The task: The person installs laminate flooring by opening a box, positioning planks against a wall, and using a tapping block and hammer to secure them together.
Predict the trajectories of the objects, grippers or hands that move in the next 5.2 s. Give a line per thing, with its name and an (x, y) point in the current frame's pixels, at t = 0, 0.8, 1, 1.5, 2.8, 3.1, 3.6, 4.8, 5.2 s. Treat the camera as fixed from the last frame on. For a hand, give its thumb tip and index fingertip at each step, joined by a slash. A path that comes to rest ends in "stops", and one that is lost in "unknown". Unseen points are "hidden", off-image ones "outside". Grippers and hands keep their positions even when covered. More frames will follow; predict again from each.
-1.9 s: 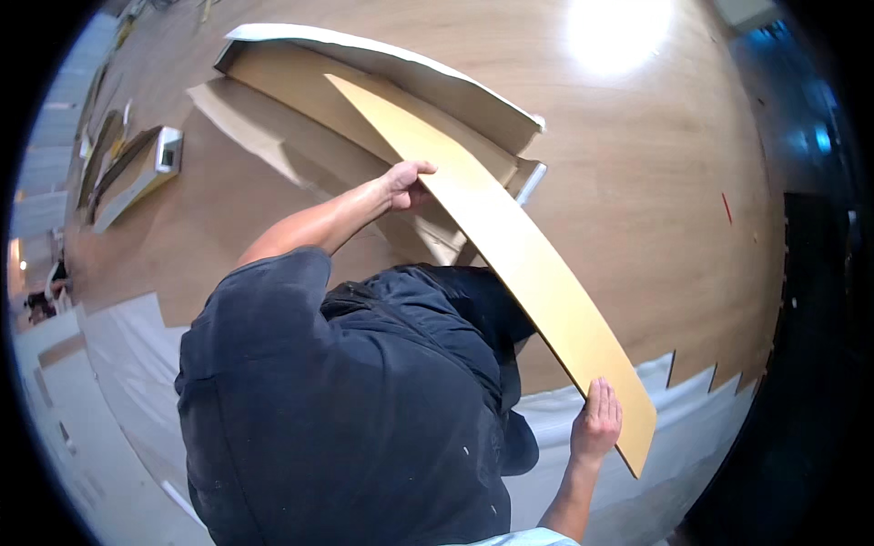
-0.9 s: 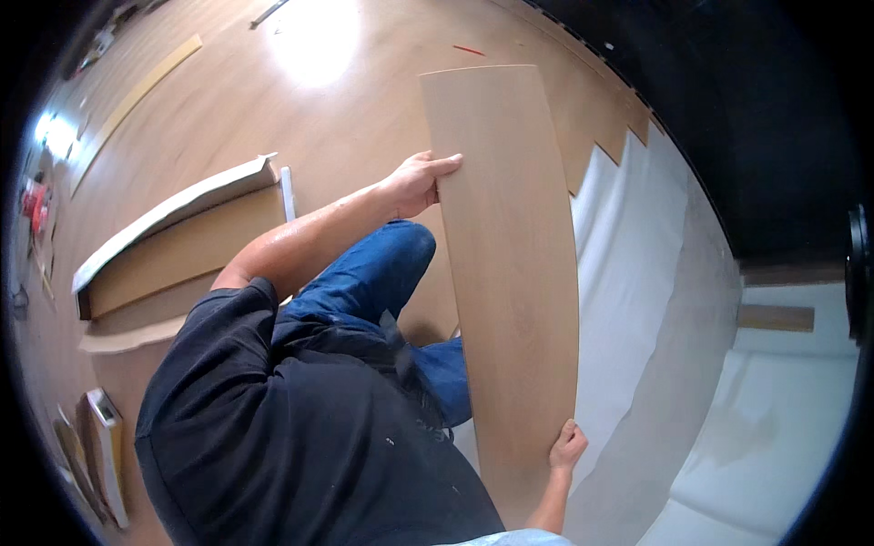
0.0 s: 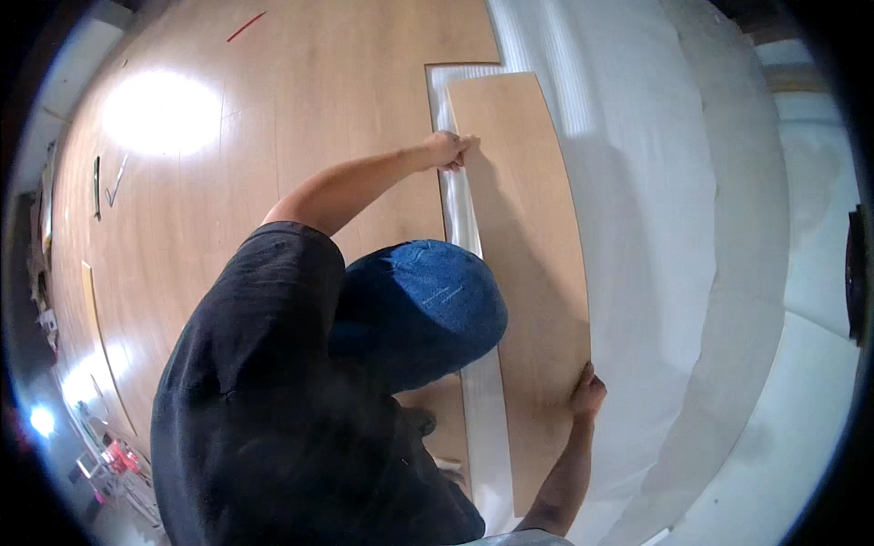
light wood laminate plank: (533, 273) (485, 214) (486, 230) (478, 260) (481, 316) (470, 311) (472, 296) (476, 237) (476, 237)
white tapping block: hidden (439, 474) (439, 474) (439, 474) (439, 474) (439, 474) (439, 474) (522, 209) (541, 211)
claw hammer: hidden (450, 473) (450, 473) (450, 473) (450, 473) (450, 473) (445, 481) (490, 339) (503, 381)
left hand: (477, 137)/(467, 156) (438, 112)/(419, 131) (468, 137)/(454, 132) (534, 209)/(518, 201) (505, 167)/(494, 153) (510, 166)/(496, 152) (510, 181)/(513, 172) (534, 163)/(545, 150) (561, 159)/(566, 153)
right hand: (589, 362)/(582, 382) (543, 324)/(537, 342) (537, 326)/(531, 344) (527, 338)/(527, 346) (523, 406)/(527, 409) (481, 471)/(496, 473) (433, 475)/(448, 474) (467, 320)/(479, 324) (485, 383)/(493, 389)

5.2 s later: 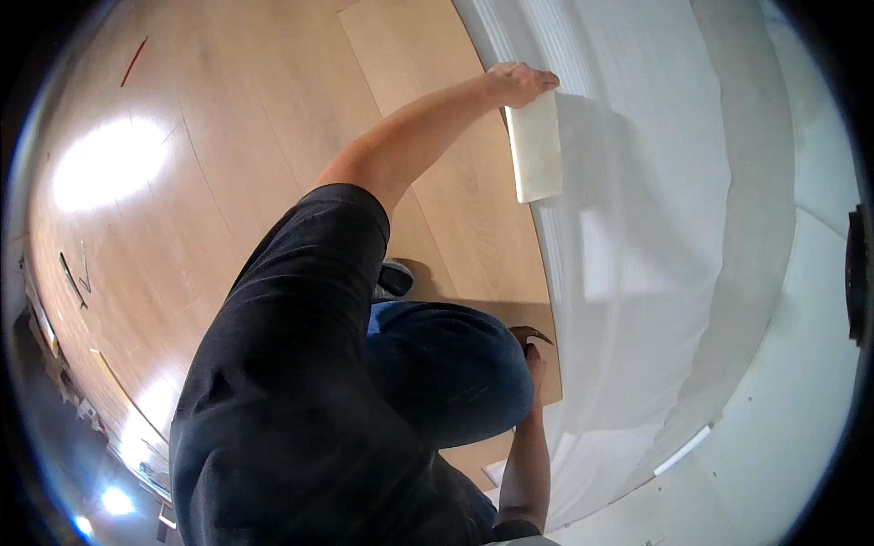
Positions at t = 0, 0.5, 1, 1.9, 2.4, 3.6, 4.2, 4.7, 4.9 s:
white tapping block: (535, 145) (541, 148) (543, 150) (523, 243) (517, 236) (496, 99) (498, 106) (508, 241) (509, 283)
claw hammer: (530, 349) (599, 255) (640, 150) (653, 231) hidden (594, 155) (565, 85) (470, 70) (510, 103)
left hand: (550, 86)/(554, 77) (546, 94)/(547, 80) (545, 94)/(547, 85) (533, 204)/(557, 174) (529, 207)/(555, 176) (466, 54)/(498, 32) (477, 43)/(493, 31) (451, 223)/(481, 194) (421, 281)/(455, 274)
right hand: (511, 349)/(520, 352) (589, 273)/(602, 273) (642, 179)/(652, 167) (651, 248)/(651, 244) (629, 270)/(627, 264) (600, 187)/(609, 186) (562, 113)/(570, 110) (474, 92)/(495, 86) (513, 127)/(530, 122)

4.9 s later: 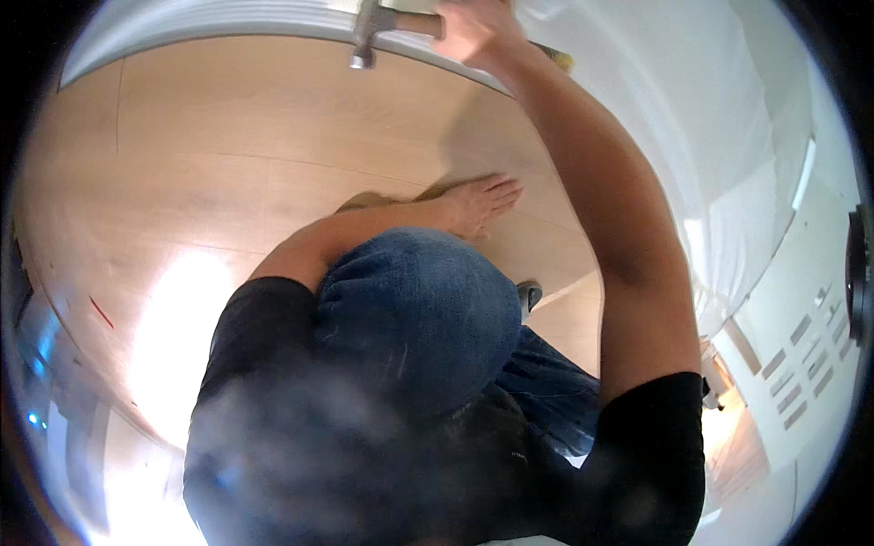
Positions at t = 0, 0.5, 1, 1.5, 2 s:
white tapping block: (574, 145) (640, 218) (595, 245) (627, 206) (627, 205)
claw hammer: (407, 22) (641, 248) (577, 266) (612, 217) (614, 216)
left hand: (494, 231)/(516, 199) (227, 149)/(239, 153) (548, 212)/(531, 192) (572, 233)/(574, 215) (585, 231)/(582, 221)
right hand: (437, 38)/(446, 14) (627, 260)/(639, 255) (567, 274)/(573, 273) (606, 231)/(611, 227) (607, 228)/(612, 226)

